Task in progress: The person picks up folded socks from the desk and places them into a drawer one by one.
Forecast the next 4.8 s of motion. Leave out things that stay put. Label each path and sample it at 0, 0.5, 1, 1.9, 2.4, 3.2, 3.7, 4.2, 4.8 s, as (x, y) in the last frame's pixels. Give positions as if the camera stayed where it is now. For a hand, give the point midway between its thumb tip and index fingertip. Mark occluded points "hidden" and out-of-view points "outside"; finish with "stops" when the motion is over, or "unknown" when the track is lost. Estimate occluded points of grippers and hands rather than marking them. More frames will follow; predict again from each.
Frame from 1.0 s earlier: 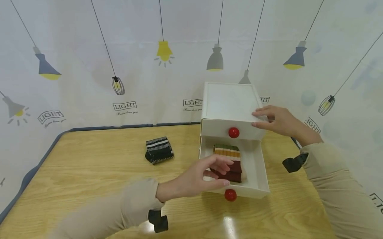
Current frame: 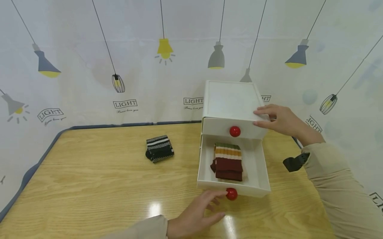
white drawer with red knob: (233, 186) (233, 186) (234, 186) (234, 163) (232, 150) (231, 144) stops
left hand: (225, 199) (232, 195) (233, 191) (233, 166) (231, 153) (230, 146) (226, 148) (226, 158) (227, 158)

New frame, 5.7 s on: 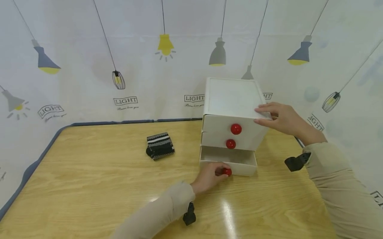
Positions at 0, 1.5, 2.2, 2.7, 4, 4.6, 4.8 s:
white drawer with red knob: (229, 167) (226, 191) stops
left hand: (228, 170) (223, 199) (180, 156) (165, 138) (159, 138) (158, 142) (159, 142)

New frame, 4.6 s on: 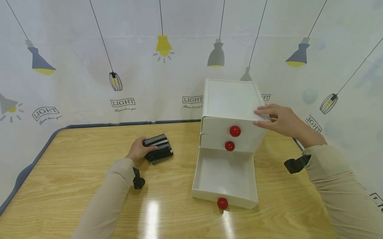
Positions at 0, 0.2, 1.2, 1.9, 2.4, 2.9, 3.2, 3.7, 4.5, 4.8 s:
folded black socks with white stripes: (159, 148) (159, 148) (165, 156) (188, 165) (219, 173) (228, 173) (228, 172) (229, 175) (225, 174) (225, 174)
left hand: (156, 143) (157, 144) (165, 146) (189, 153) (218, 161) (227, 160) (226, 158) (226, 162) (222, 157) (219, 155)

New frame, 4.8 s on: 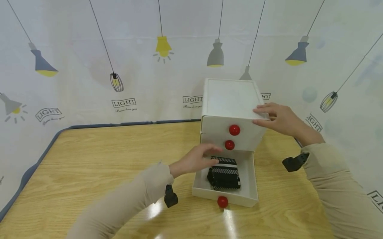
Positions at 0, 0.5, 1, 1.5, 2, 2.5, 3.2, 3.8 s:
white drawer with red knob: (224, 194) (224, 194) (224, 194) (226, 194) (227, 192) (228, 173) (228, 157) (227, 155)
left hand: (219, 154) (218, 192) (217, 207) (223, 201) (226, 197) (227, 175) (226, 159) (226, 156)

